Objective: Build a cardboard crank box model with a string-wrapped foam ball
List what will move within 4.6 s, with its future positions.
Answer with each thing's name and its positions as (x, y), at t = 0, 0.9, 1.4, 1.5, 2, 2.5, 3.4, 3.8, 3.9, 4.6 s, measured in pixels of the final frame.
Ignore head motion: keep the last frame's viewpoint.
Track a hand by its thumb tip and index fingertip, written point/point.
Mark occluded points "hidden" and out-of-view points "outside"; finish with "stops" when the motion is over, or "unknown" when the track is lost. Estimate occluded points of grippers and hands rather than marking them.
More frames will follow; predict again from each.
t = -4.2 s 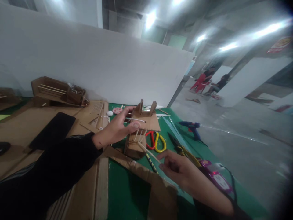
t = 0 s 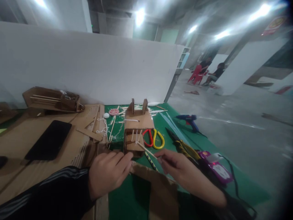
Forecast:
wooden skewer: (157, 158) (155, 158) (155, 160) (155, 160) (154, 161) (154, 160) (161, 159) (172, 161) (178, 161) (181, 164)
left hand: (130, 162)/(132, 155) (128, 161)/(121, 168) (125, 157)/(126, 158) (124, 156)/(124, 158) (136, 138)/(126, 117) (132, 134)/(129, 119) (132, 134)/(130, 120) (132, 134)/(129, 119) (132, 134)/(129, 119) (117, 153)/(115, 136)
right hand: (157, 159)/(154, 161) (157, 158)/(153, 163) (156, 161)/(153, 162) (156, 162)/(154, 163) (154, 162)/(155, 166) (155, 163)/(153, 163) (162, 159)/(158, 160) (174, 160)/(169, 160) (179, 160)/(175, 161) (181, 162)/(177, 162)

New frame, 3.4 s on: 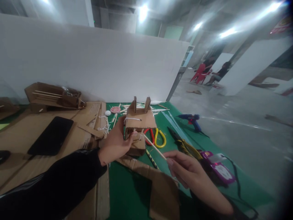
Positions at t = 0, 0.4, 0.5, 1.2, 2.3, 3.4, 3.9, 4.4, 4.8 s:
wooden skewer: (164, 158) (176, 160) (182, 160) (184, 164) (167, 164) (161, 150) (162, 147) (158, 148) (158, 150)
left hand: (135, 132)/(133, 117) (135, 132)/(133, 117) (135, 132)/(133, 117) (120, 150)/(118, 134) (107, 155)/(109, 156) (107, 159)/(110, 152) unknown
right hand: (166, 158)/(161, 159) (178, 159)/(173, 159) (184, 160)/(178, 160) (184, 162)/(181, 161) (169, 167)/(166, 171) (165, 154)/(160, 152) (166, 152)/(162, 149) (162, 151)/(157, 148) (162, 153)/(158, 151)

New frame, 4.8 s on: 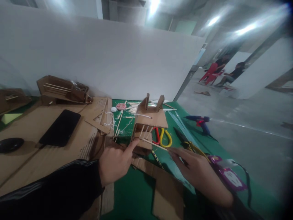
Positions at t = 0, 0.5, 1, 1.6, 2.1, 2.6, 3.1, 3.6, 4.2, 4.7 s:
wooden skewer: (167, 150) (169, 151) (170, 151) (172, 153) (171, 153) (171, 151) (171, 151) (175, 151) (166, 170) (165, 173)
left hand: (129, 153)/(138, 139) (130, 153)/(140, 138) (130, 152)/(139, 139) (129, 152)/(139, 140) (131, 153)/(140, 139) (131, 154)/(140, 139) (132, 156)/(141, 141) (130, 156)/(140, 140) (141, 170)/(145, 158) (139, 169)/(139, 168)
right hand: (171, 154)/(166, 151) (174, 156)/(168, 152) (175, 156)/(169, 152) (178, 158)/(172, 154) (177, 159)/(171, 154) (177, 156)/(171, 152) (176, 156)/(171, 152) (178, 157)/(173, 153) (173, 174)/(169, 173) (171, 176)/(166, 175)

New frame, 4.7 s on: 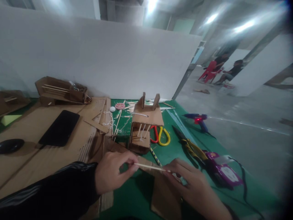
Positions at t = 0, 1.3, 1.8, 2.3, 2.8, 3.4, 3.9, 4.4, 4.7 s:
wooden skewer: (162, 169) (160, 176) (161, 176) (164, 179) (171, 178) (162, 178) (161, 176) (169, 173) (181, 147)
left hand: (136, 166)/(137, 165) (138, 176)/(134, 172) (135, 170)/(136, 173) (136, 173)/(137, 176) (135, 173)/(135, 176) (136, 175)/(135, 172) (137, 174)/(133, 169) (136, 177)/(130, 172) (127, 175)/(122, 176)
right hand: (167, 172)/(162, 172) (165, 179)/(160, 178) (165, 180)/(158, 179) (168, 183)/(160, 183) (174, 183)/(169, 184) (166, 181)/(159, 181) (166, 178)/(160, 179) (175, 177)/(170, 177) (181, 149)/(180, 145)

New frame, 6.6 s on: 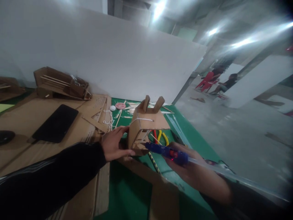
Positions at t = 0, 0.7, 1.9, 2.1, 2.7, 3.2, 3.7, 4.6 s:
blue hot glue gun: hidden (167, 153) (171, 154) (171, 154) (171, 150) (170, 149) (170, 150) (170, 159)

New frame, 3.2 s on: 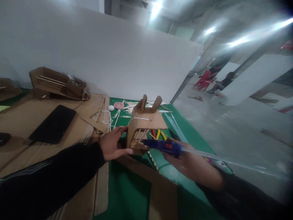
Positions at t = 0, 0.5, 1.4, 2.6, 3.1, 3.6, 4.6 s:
blue hot glue gun: (166, 147) (166, 147) (167, 156) hidden hidden (199, 125) (199, 125)
right hand: (165, 152)/(164, 152) (166, 152)/(164, 150) (164, 158)/(164, 158) unknown

